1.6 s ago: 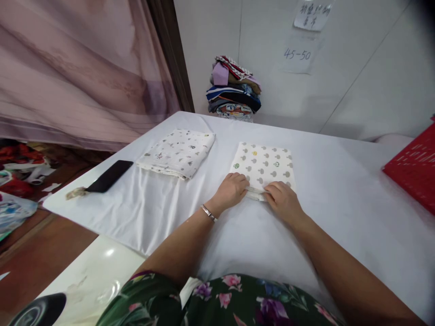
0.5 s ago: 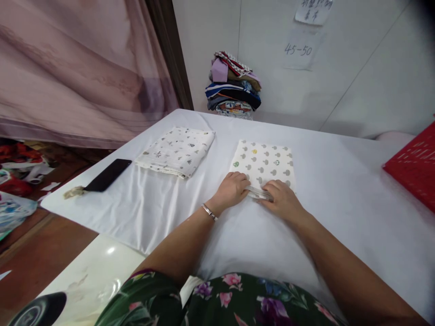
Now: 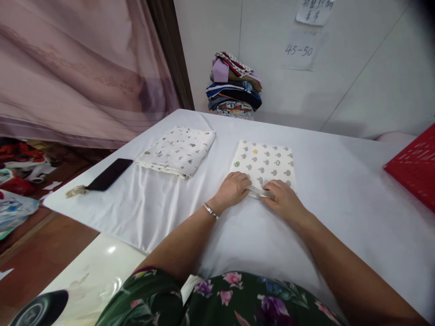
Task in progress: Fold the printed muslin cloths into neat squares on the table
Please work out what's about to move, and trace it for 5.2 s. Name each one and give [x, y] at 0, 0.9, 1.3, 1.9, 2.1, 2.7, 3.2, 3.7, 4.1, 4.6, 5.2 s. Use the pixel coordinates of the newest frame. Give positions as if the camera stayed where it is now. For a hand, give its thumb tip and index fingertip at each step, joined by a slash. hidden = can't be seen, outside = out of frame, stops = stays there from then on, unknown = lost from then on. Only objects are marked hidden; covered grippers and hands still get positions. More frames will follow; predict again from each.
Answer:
left hand: [247, 188]/[250, 187] [247, 189]/[249, 187] [248, 190]/[250, 187] [246, 187]/[248, 186] [246, 188]/[249, 187] [250, 189]/[251, 185] [247, 188]/[252, 183] [242, 183]/[248, 180] [233, 183]/[242, 181] [226, 184]/[235, 179] [232, 188]/[230, 174]

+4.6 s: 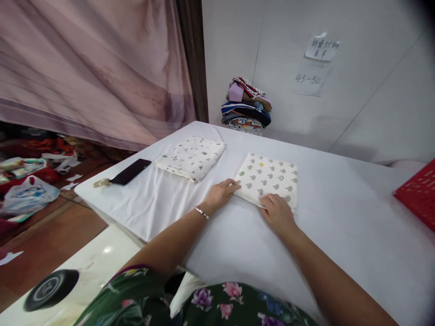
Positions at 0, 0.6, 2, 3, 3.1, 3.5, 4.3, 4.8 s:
left hand: [231, 191]/[241, 188] [237, 195]/[236, 183] [252, 200]/[257, 190] [249, 203]/[261, 199] [249, 203]/[261, 199] [250, 204]/[261, 200] [252, 205]/[262, 200] [253, 205]/[263, 200]
right hand: [265, 206]/[260, 204] [264, 206]/[260, 204] [262, 206]/[257, 204] [274, 186]/[279, 179] [274, 183]/[278, 178] [277, 172]/[283, 168] [244, 164]/[249, 157] [268, 196]/[269, 186]

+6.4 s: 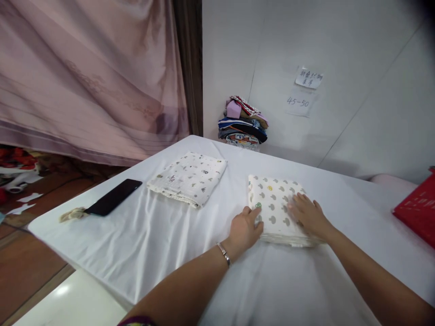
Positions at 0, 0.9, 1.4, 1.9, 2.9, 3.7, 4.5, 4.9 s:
white muslin cloth with grey mushroom print: [279, 209] [280, 208] [285, 221] [292, 218] [287, 220] [292, 221] [281, 218] [281, 214]
left hand: [260, 223]/[260, 210] [258, 218]/[249, 203] [275, 246]/[269, 240] [275, 247]/[266, 243] [265, 209]/[252, 206] [266, 209]/[260, 211] [274, 210]/[267, 214] [277, 210]/[269, 216]
right hand: [290, 204]/[291, 197] [308, 217]/[314, 207] [285, 208]/[283, 192] [250, 202]/[251, 190] [312, 207]/[311, 212] [315, 208]/[305, 215] [297, 215]/[286, 200] [272, 234]/[275, 209]

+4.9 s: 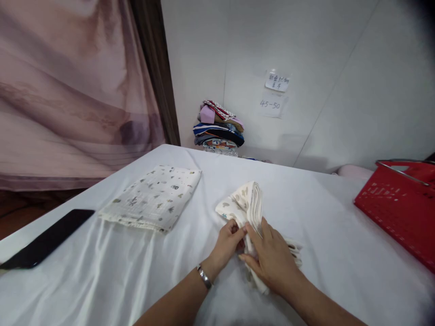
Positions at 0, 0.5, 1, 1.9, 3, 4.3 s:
white muslin cloth with grey mushroom print: [253, 230] [258, 216] [257, 214] [270, 214] [264, 223] [248, 215]
left hand: [248, 226]/[241, 233] [252, 232]/[250, 217] [256, 235]/[251, 214] [241, 221]/[242, 224] [239, 210]/[231, 198] [229, 222]/[220, 209]
right hand: [244, 254]/[247, 225] [259, 236]/[257, 210] [261, 230]/[257, 207] [278, 223]/[268, 211] [280, 205]/[279, 207] [241, 201]/[239, 190]

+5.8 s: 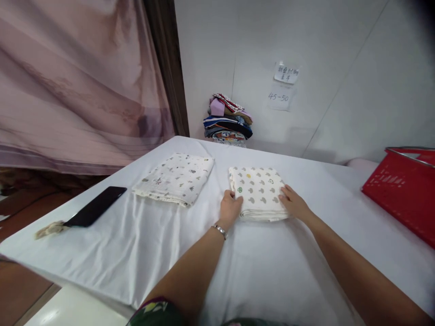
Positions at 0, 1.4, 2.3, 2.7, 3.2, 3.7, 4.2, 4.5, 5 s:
left hand: [240, 198]/[236, 196] [245, 211]/[245, 213] [244, 208]/[244, 211] [245, 211]/[242, 217] [244, 216]/[244, 215] [242, 215]/[246, 216] stops
right hand: [280, 196]/[278, 190] [266, 215]/[261, 216] [264, 215]/[261, 214] [263, 219]/[261, 222] [266, 218]/[261, 220] [266, 219]/[260, 220] [267, 218]/[260, 219] [263, 223]/[258, 217] [264, 220]/[257, 215]

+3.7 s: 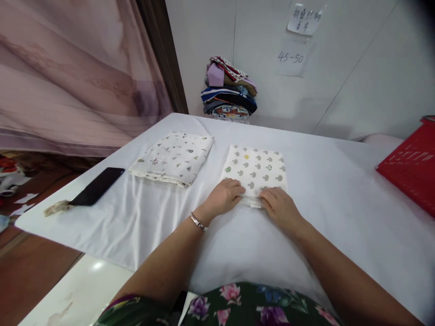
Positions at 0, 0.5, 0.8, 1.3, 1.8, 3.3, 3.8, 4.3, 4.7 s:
left hand: [240, 195]/[244, 196] [239, 194]/[246, 192] [240, 194]/[244, 195] [240, 194]/[244, 194] [243, 197]/[246, 193] [243, 201]/[242, 200] [223, 179]/[219, 171] [236, 188]/[231, 184] [235, 189]/[230, 195]
right hand: [265, 199]/[259, 199] [266, 198]/[259, 199] [262, 202]/[257, 196] [263, 200]/[256, 195] [265, 199]/[257, 195] [258, 204]/[252, 203] [278, 176]/[282, 166] [276, 168]/[276, 157] [232, 154]/[233, 145]

